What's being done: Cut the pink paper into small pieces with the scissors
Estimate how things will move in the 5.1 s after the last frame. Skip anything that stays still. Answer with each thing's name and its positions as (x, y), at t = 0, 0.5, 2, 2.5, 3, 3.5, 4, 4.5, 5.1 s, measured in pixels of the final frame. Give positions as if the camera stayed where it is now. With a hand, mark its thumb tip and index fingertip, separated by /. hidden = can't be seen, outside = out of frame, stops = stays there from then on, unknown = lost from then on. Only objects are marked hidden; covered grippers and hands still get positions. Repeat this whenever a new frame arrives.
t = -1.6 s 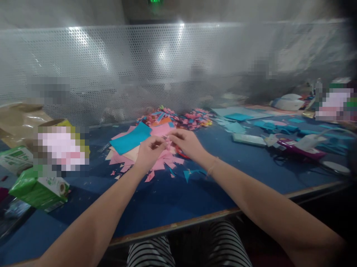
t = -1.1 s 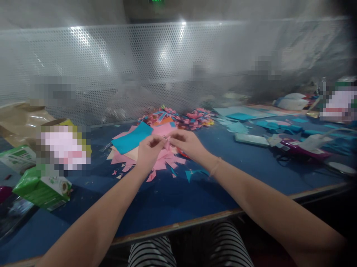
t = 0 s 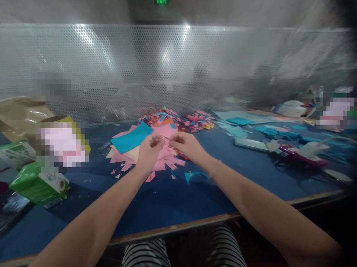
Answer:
left hand: (164, 142)/(162, 137) (168, 146)/(166, 144) (167, 142)/(165, 145) (165, 145)/(165, 147) (167, 144)/(167, 148) (168, 146)/(170, 149) (169, 147)/(168, 146) (167, 143)/(163, 143) (170, 145)/(166, 145)

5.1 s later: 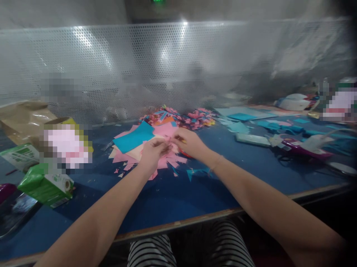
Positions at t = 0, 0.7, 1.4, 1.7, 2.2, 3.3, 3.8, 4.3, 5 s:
left hand: (171, 143)/(167, 143) (169, 144)/(170, 143) (171, 145)/(171, 143) (172, 144)/(172, 145) (167, 140)/(168, 144) (173, 146)/(172, 147) (170, 148)/(171, 147) (170, 144)/(171, 144) (173, 148)/(173, 149)

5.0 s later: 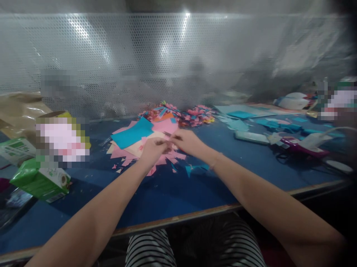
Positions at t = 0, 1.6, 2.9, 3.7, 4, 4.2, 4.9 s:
small pink paper piece: (169, 139) (161, 137) (156, 132) stops
left hand: (172, 144)/(172, 145) (164, 138)/(161, 137) (157, 131)/(157, 133) (157, 131)/(156, 134) (156, 130)/(155, 133) (156, 131)/(155, 133) (158, 132)/(157, 136)

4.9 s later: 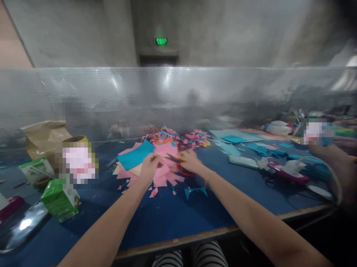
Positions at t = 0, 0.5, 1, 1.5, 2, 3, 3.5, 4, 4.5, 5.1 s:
small pink paper piece: (160, 157) (169, 161) (167, 161) (171, 163) stops
scissors with red and yellow handles: (180, 162) (196, 168) stops
left hand: (162, 156)/(161, 159) (168, 166)/(169, 164) (170, 165)/(169, 166) (168, 162)/(169, 163) (170, 165)/(167, 161) (168, 162)/(165, 160) (171, 164)/(167, 161) stops
right hand: (181, 161)/(180, 154) (171, 162)/(169, 161) (171, 163)/(167, 163) (172, 164)/(167, 164) (170, 163)/(169, 161) stops

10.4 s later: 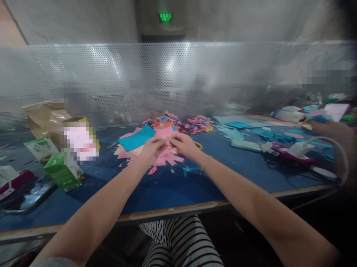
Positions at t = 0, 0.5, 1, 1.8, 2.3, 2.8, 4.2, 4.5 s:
small pink paper piece: (167, 139) (168, 138) (168, 140) (166, 140) (167, 139) (163, 141) (158, 139) (156, 143)
left hand: (167, 140)/(164, 140) (169, 141)/(167, 139) (169, 142)/(165, 141) (167, 141)/(162, 140) (167, 141)/(162, 140) (166, 141)/(162, 139) (160, 140)/(157, 137) (153, 144)/(153, 142)
right hand: (170, 140)/(171, 144) (172, 141)/(172, 142) (170, 142)/(171, 142) (170, 139)/(167, 140) (170, 138)/(167, 140) (169, 139)/(167, 140) (172, 139)/(171, 141) (172, 152)/(163, 151)

